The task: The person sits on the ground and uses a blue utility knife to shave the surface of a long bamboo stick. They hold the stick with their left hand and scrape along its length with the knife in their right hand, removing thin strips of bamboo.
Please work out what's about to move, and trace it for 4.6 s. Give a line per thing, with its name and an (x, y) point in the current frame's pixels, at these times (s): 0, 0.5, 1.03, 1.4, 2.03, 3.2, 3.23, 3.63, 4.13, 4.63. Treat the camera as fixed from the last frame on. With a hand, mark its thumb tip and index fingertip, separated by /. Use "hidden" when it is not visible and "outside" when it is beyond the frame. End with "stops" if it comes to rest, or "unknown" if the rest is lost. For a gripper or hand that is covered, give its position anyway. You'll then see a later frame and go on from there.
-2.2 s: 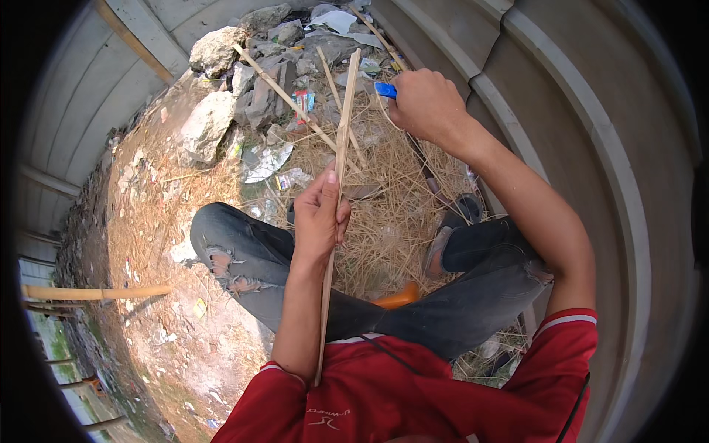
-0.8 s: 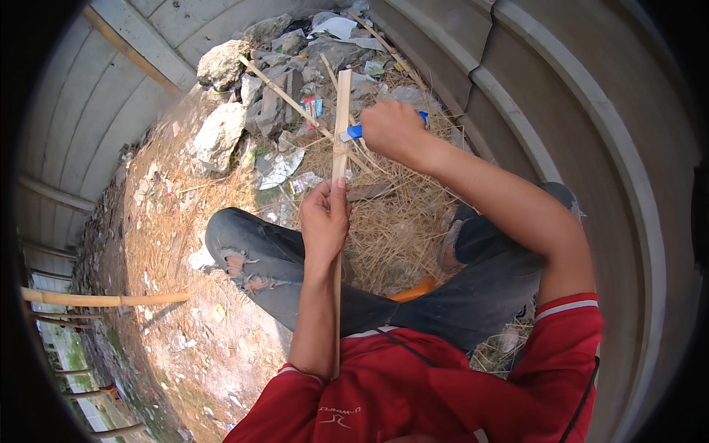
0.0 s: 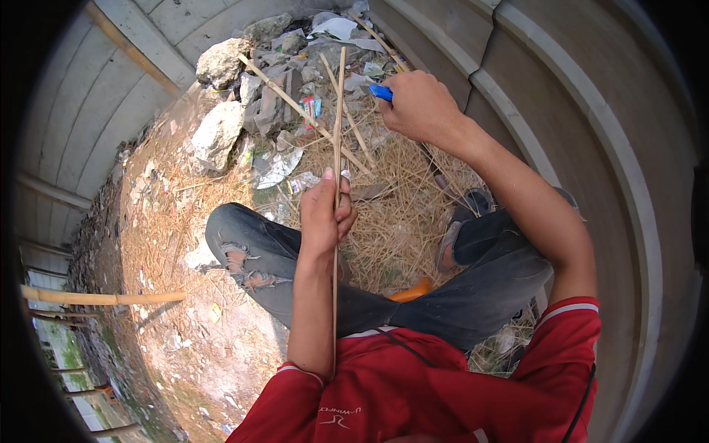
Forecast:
long flat bamboo stick: (337, 197) (410, 216) (347, 204) (374, 205) (383, 207) (335, 205) (335, 205) (370, 212) (343, 197) (350, 197)
blue utility knife: (390, 95) (439, 57) (370, 134) (446, 53) (430, 65) (380, 114) (373, 128) (441, 50) (383, 113) (424, 56)
left hand: (325, 170)/(349, 191) (397, 206)/(413, 232) (338, 180)/(357, 198) (362, 188)/(382, 211) (370, 196)/(384, 218) (326, 191)/(338, 211) (327, 191)/(339, 211) (358, 203)/(374, 226) (333, 178)/(351, 197) (345, 186)/(358, 204)
right hand: (391, 101)/(400, 103) (440, 70)/(444, 68) (382, 132)/(389, 128) (447, 67)/(449, 66) (421, 73)/(421, 71) (389, 123)/(394, 117) (384, 131)/(389, 125) (440, 67)/(442, 60) (379, 113)/(381, 112) (427, 74)/(429, 69)

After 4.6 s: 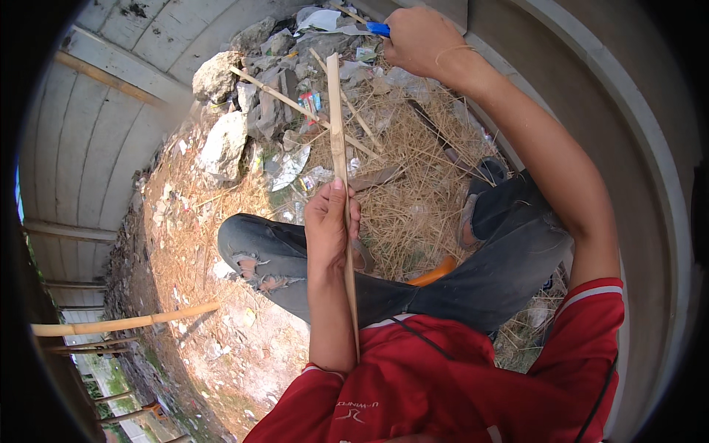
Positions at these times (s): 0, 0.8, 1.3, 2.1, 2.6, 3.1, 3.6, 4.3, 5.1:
long flat bamboo stick: (343, 190) (398, 203) (349, 182) (337, 189) (364, 199) (347, 197) (352, 198) (335, 197) (349, 197)
blue utility knife: (391, 31) outside (391, 57) (357, 123) (425, 30) (384, 55) (374, 64) (358, 129) (385, 92)
left hand: (336, 180)/(353, 196) (402, 215)/(408, 221) (348, 183)/(365, 191) (324, 182)/(350, 193) (356, 199)/(382, 217) (332, 198)/(356, 216) (339, 199)/(364, 216) (327, 191)/(354, 202) (357, 194)/(368, 206)
right hand: (398, 48)/(401, 43) (419, 8)/(429, 8) (340, 65)/(356, 71) (360, 124)/(371, 115) (374, 29)/(398, 35) (334, 84)/(353, 61) (332, 93)/(356, 59) (367, 123)/(372, 115) (378, 87)/(382, 87)

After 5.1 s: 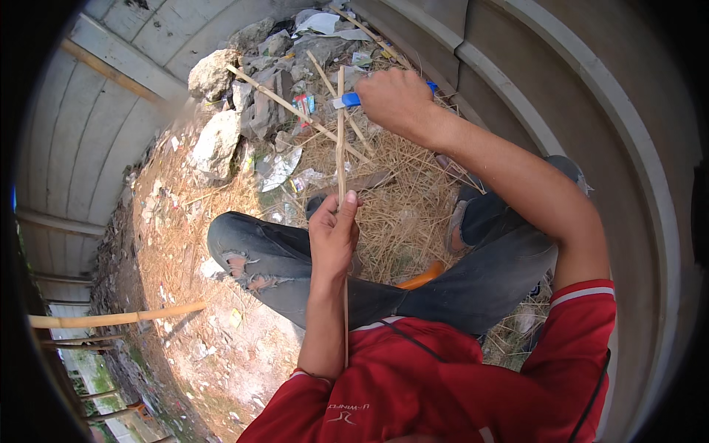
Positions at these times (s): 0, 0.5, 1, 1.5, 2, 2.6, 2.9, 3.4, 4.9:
blue utility knife: (381, 95) (384, 79) (369, 126) (384, 91) (384, 74) (371, 141) (379, 107) (376, 119) (367, 98)
left hand: (350, 194)/(360, 207) (353, 197)/(364, 210) (331, 194)/(359, 209) (340, 194)/(364, 212) (347, 201)/(365, 218) (340, 198)/(347, 210) (348, 202)/(355, 213) (344, 202)/(349, 213) (341, 201)/(346, 206)
right hand: (375, 89)/(379, 91) (378, 84)/(380, 86) (364, 112)/(368, 114) (373, 97)/(376, 99) (391, 82)/(394, 81) (365, 133)/(369, 132) (374, 109)/(377, 109) (367, 127)/(370, 126) (335, 124)/(354, 119)

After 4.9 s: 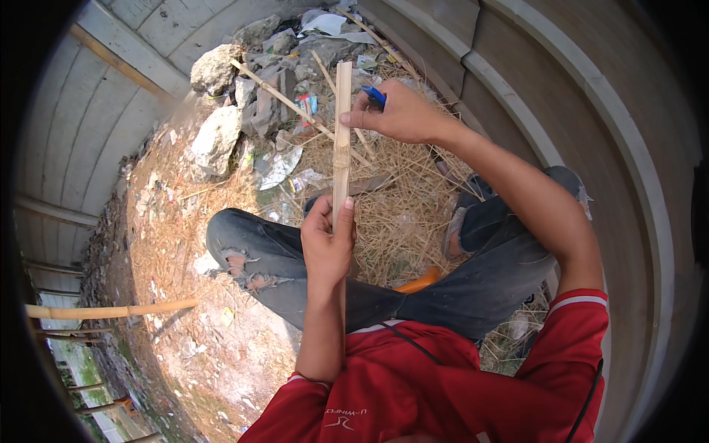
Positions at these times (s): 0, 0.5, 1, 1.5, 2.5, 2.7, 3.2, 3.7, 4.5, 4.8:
long flat bamboo stick: (340, 197) (334, 198) (347, 201) (378, 211) (363, 207) (352, 209) (353, 202) (346, 198) (335, 176) (335, 175)
blue utility knife: (382, 100) (381, 116) (392, 117) (435, 60) (409, 103) (390, 139) (408, 64) (378, 134) (360, 159) (370, 137)
left hand: (350, 201)/(354, 206) (343, 195)/(347, 202) (355, 202)/(358, 212) (381, 220)/(382, 229) (369, 205)/(364, 209) (363, 209)/(360, 215) (362, 208)/(361, 212) (355, 202)/(352, 191) (338, 183)/(350, 171) (347, 183)/(350, 170)
right hand: (349, 123)/(367, 119) (375, 118)/(379, 118) (385, 116)/(389, 117) (426, 61)/(430, 60) (396, 110)/(398, 110) (389, 127)/(392, 127) (374, 67)/(394, 77) (338, 137)/(363, 144) (368, 160)/(374, 154) (362, 128)/(367, 129)

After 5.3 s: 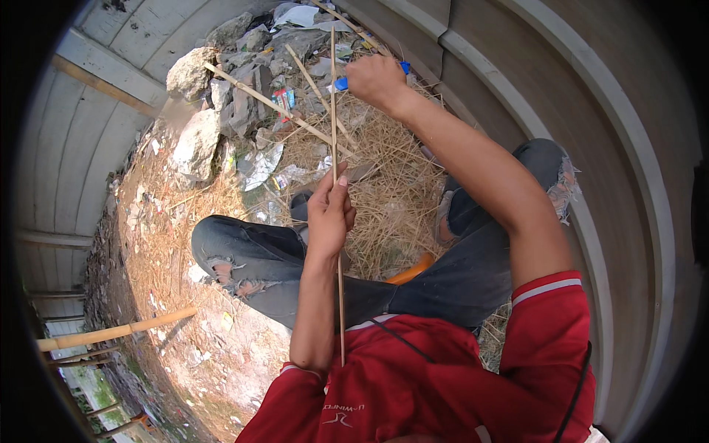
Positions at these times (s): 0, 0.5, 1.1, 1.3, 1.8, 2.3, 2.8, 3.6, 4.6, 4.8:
long flat bamboo stick: (335, 173) (335, 178) (337, 178) (345, 186) (304, 164) (328, 161) (330, 161) (333, 170) (321, 162) (331, 166)
blue utility knife: (368, 78) (389, 24) (356, 59) (384, 17) (379, 69) (358, 78) (363, 79) (368, 72) (360, 115) (367, 94)
left hand: (343, 179)/(347, 165) (334, 186)/(353, 173) (336, 191)/(356, 177) (335, 200)/(366, 186) (294, 168)/(317, 187) (319, 153)/(339, 177) (317, 156)/(335, 185) (324, 169)/(340, 198) (313, 151)/(331, 177) (320, 155)/(338, 182)
right hand: (356, 75)/(361, 77) (375, 42)/(376, 33) (329, 73)/(333, 68) (346, 14)/(350, 21) (373, 81)/(385, 78) (353, 74)/(355, 75) (352, 90)/(356, 90) (345, 73)/(330, 60) (348, 121)/(353, 117) (353, 91)/(357, 91)

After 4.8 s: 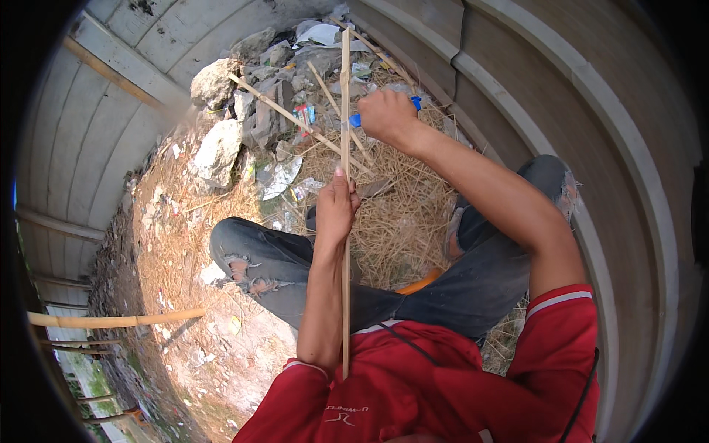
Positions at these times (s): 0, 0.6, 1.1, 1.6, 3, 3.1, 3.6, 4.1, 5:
long flat bamboo stick: (346, 177) (350, 184) (357, 182) (359, 189) (352, 184) (348, 185) (364, 186) (361, 183) (336, 179)
blue utility knife: (381, 113) (375, 99) (383, 79) (419, 32) (386, 104) (385, 97) (384, 64) (395, 68) (386, 104)
left hand: (337, 167)/(352, 193) (340, 174)/(352, 200) (346, 175)/(358, 203) (353, 193)/(351, 220) (343, 175)/(350, 205) (339, 174)/(347, 204) (356, 180)/(363, 213) (359, 191)/(354, 223) (324, 166)/(343, 196)
right hand: (368, 110)/(372, 110) (378, 117)/(385, 114) (355, 87)/(356, 71) (395, 12)/(387, 26) (369, 115)/(379, 111) (376, 109)/(384, 100) (353, 75)/(361, 77) (382, 35)/(372, 52) (377, 113)/(387, 111)

